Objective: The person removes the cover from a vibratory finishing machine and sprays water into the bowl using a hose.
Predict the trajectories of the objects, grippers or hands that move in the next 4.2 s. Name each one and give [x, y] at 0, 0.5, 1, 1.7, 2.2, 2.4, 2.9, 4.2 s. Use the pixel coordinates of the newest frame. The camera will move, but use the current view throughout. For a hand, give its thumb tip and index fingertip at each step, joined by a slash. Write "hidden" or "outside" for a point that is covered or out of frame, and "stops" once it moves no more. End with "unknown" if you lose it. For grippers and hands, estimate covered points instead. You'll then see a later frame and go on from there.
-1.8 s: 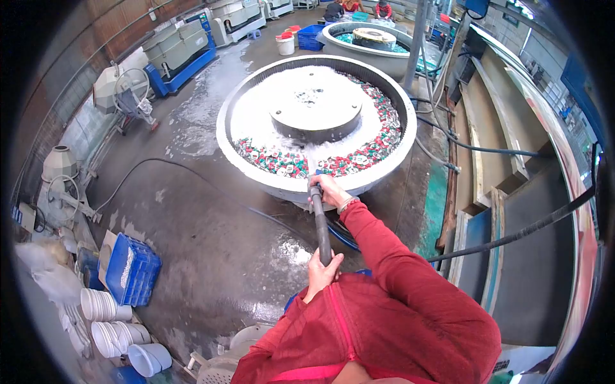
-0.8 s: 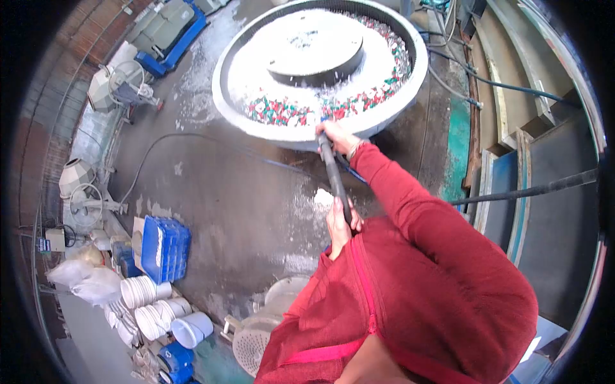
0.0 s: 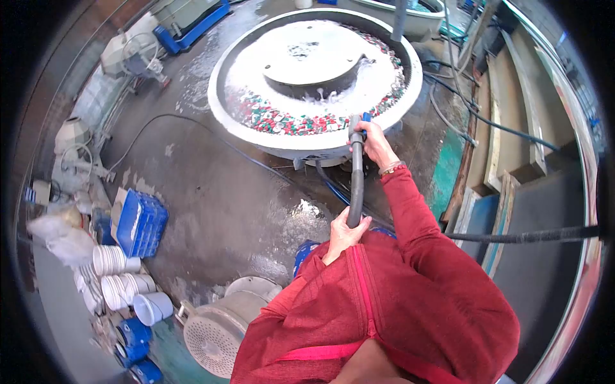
dark grey water hose with blue valve nozzle: [357, 182] [295, 185] [221, 169] [172, 150] [185, 138] [187, 133] [177, 123] [169, 125]
left hand: [369, 219]/[362, 220] [307, 212]/[306, 216] [223, 208]/[229, 207] [151, 182]/[164, 188] [174, 166]/[178, 167] [176, 159]/[178, 165] [160, 141]/[162, 146] [149, 148]/[156, 142]
right hand: [357, 127]/[357, 124] [284, 142]/[285, 141] [216, 122]/[220, 121] [180, 106]/[184, 110] [190, 92]/[192, 96] [197, 94]/[200, 98] [195, 85]/[196, 89] [185, 95]/[189, 98]

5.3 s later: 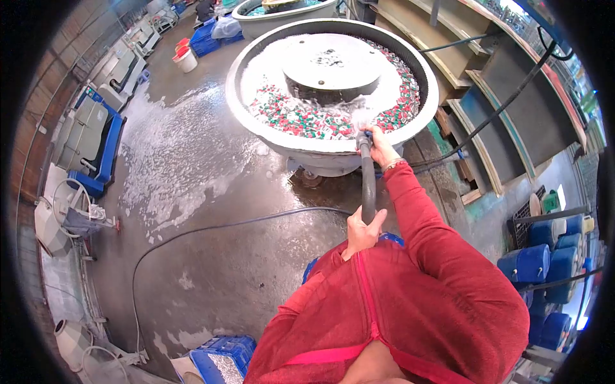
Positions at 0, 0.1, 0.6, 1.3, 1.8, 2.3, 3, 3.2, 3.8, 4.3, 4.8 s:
dark grey water hose with blue valve nozzle: [368, 182] [383, 177] [443, 161] [456, 158] [429, 174] [430, 166] [398, 177] [408, 177] [382, 193] [397, 188] [473, 157]
left hand: [384, 210]/[377, 217] [398, 204]/[392, 210] [462, 200]/[454, 205] [476, 192]/[469, 197] [459, 199]/[455, 206] [456, 194]/[449, 201] [432, 210]/[426, 218] [439, 210]/[433, 217] [415, 226]/[411, 232] [428, 219]/[426, 225] [490, 190]/[488, 194]
right hand: [363, 124]/[361, 129] [379, 121]/[376, 127] [429, 114]/[419, 111] [433, 109]/[422, 108] [392, 124]/[384, 132] [400, 122]/[394, 126] [361, 125]/[357, 129] [374, 129]/[362, 126] [344, 135]/[340, 135] [371, 133]/[368, 136] [453, 111]/[447, 113]

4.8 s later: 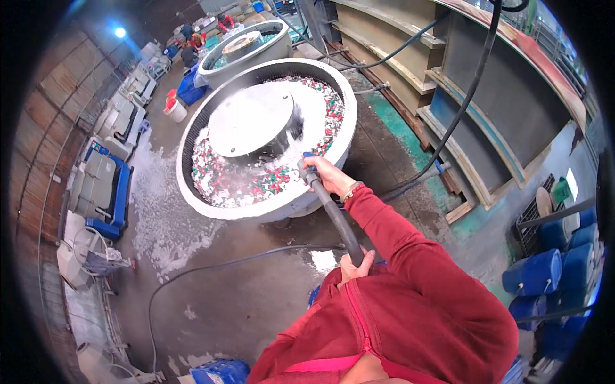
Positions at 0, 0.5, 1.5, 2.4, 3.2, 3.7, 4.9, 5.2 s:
dark grey water hose with blue valve nozzle: [336, 216] [378, 189] [374, 117] [392, 96] [398, 100] [397, 99] [400, 93] [400, 94]
left hand: [371, 253]/[367, 258] [411, 226]/[407, 232] [404, 123]/[400, 129] [423, 111]/[424, 117] stops
right hand: [304, 165]/[302, 168] [347, 146]/[342, 150] [342, 95]/[338, 98] [357, 71]/[349, 76] [364, 77]/[359, 83] [363, 76]/[359, 81] [369, 66]/[357, 67] [370, 69]/[359, 71]

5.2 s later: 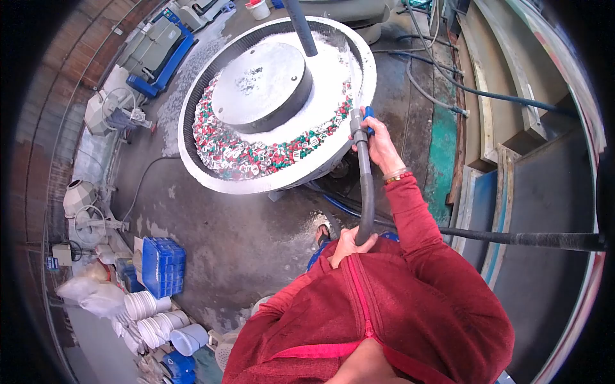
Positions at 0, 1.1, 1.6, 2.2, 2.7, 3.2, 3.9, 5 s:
dark grey water hose with blue valve nozzle: [367, 188] [357, 189] [356, 200] [280, 221] [276, 243] [338, 226] [380, 177] [417, 112]
left hand: [375, 235]/[368, 238] [373, 235]/[368, 236] [372, 246]/[367, 249] [292, 261]/[299, 274] [286, 281]/[286, 289] [349, 268]/[340, 272] [378, 212]/[370, 220] [427, 124]/[421, 125]
right hand: [364, 123]/[359, 111] [349, 133]/[343, 125] [344, 144]/[336, 141] [265, 172]/[264, 168] [264, 190]/[264, 187] [340, 156]/[338, 162] [400, 140]/[404, 137] [416, 181]/[432, 178]

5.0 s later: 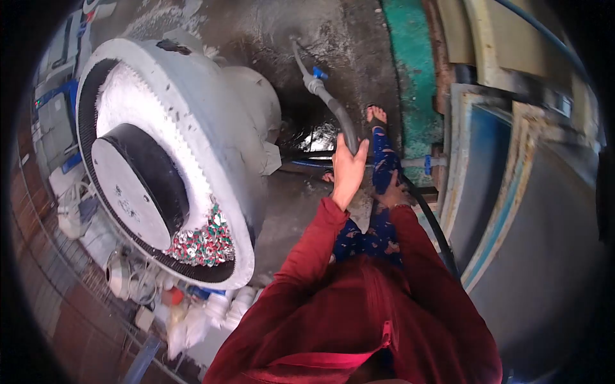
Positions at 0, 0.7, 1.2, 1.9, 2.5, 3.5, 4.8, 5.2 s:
dark grey water hose with blue valve nozzle: [339, 113] [288, 58] [277, 53] [298, 17] [284, 18] [300, 266] [221, 329] [202, 321]
left hand: [365, 142]/[355, 142] [316, 67]/[311, 73] [303, 58]/[299, 66] [329, 42]/[323, 43] [314, 36]/[310, 39] [314, 280]/[306, 269] [231, 333]/[229, 331] [210, 324]/[208, 322]
right hand: [374, 194]/[399, 171] [386, 176]/[405, 153] [387, 170]/[406, 150] [386, 176]/[406, 154] [388, 176]/[407, 155] [376, 224]/[374, 220] [282, 264]/[281, 259] [251, 269]/[251, 263]

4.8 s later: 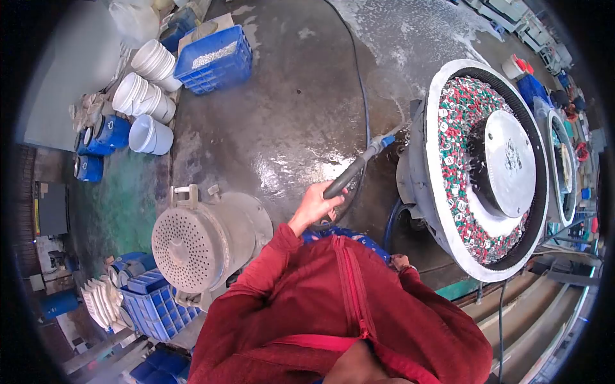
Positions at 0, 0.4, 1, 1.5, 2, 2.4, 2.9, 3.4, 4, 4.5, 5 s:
dark grey water hose with blue valve nozzle: [350, 173] [340, 109] [322, 32] [341, 23] [354, 10] outside outside outside outside outside outside
left hand: [342, 200]/[343, 193] [338, 131]/[340, 126] [309, 44]/[318, 42] [327, 28]/[337, 29] [343, 14]/[352, 17] outside outside outside outside outside outside
right hand: [391, 259]/[389, 255] [391, 225]/[390, 221] [347, 185]/[349, 186] [345, 170]/[348, 173] [368, 126]/[368, 129] [343, 98]/[345, 101] [339, 99]/[339, 101] [346, 62]/[348, 64] [303, 105]/[306, 107] [331, 119]/[333, 119] [314, 135]/[318, 135]

